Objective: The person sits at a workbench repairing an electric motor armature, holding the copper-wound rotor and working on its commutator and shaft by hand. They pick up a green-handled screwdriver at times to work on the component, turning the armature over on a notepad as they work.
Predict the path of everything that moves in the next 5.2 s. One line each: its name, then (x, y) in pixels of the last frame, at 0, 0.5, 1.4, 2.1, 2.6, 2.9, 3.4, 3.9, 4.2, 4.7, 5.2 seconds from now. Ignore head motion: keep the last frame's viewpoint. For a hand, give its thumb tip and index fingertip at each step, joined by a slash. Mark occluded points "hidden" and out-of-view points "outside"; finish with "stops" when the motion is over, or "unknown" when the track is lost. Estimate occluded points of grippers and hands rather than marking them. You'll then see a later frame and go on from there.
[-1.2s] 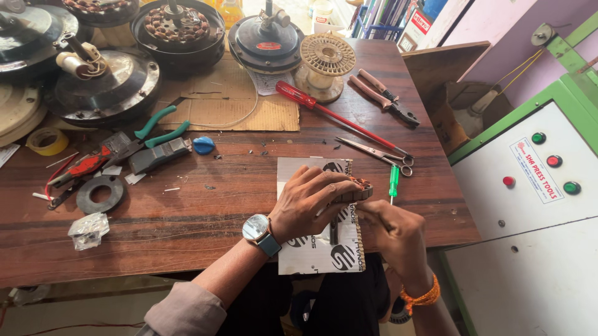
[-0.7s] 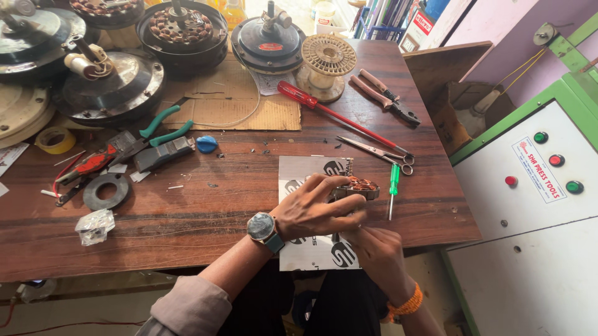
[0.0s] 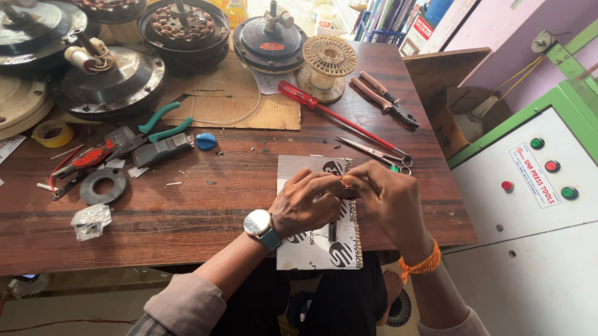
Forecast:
left hand: (337, 201)/(332, 197) (354, 209)/(359, 182) (351, 206)/(354, 179) (347, 205)/(343, 206) (347, 205)/(340, 204) (342, 205)/(332, 205) (351, 210)/(354, 199) (357, 205)/(360, 185) (353, 212)/(361, 192) (345, 207)/(335, 204) (347, 206)/(337, 205)
right hand: (347, 178)/(352, 174) (357, 155)/(355, 155) (370, 216)/(361, 203) (355, 239)/(349, 227) (350, 238)/(350, 229) (365, 197)/(365, 188) (354, 165)/(351, 162) (376, 204)/(373, 195) (354, 223)/(353, 222) (365, 233)/(365, 228) (352, 171)/(355, 168)

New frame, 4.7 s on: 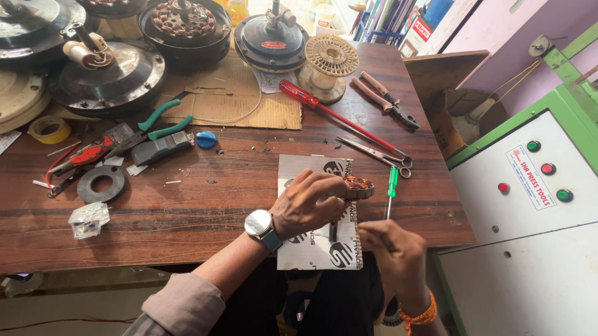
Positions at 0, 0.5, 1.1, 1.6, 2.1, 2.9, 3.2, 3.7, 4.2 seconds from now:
left hand: (344, 207)/(335, 204) (346, 206)/(336, 205) (357, 210)/(360, 185) (352, 209)/(356, 184) (347, 210)/(350, 185) (333, 207)/(324, 206) (333, 206)/(325, 205) (339, 208)/(342, 207) (342, 209)/(350, 181)
right hand: (364, 233)/(364, 228) (352, 172)/(355, 168) (394, 194)/(392, 187) (375, 213)/(375, 199) (361, 217)/(359, 218) (361, 229)/(362, 220) (349, 182)/(351, 178) (348, 170)/(346, 169) (349, 159)/(349, 159)

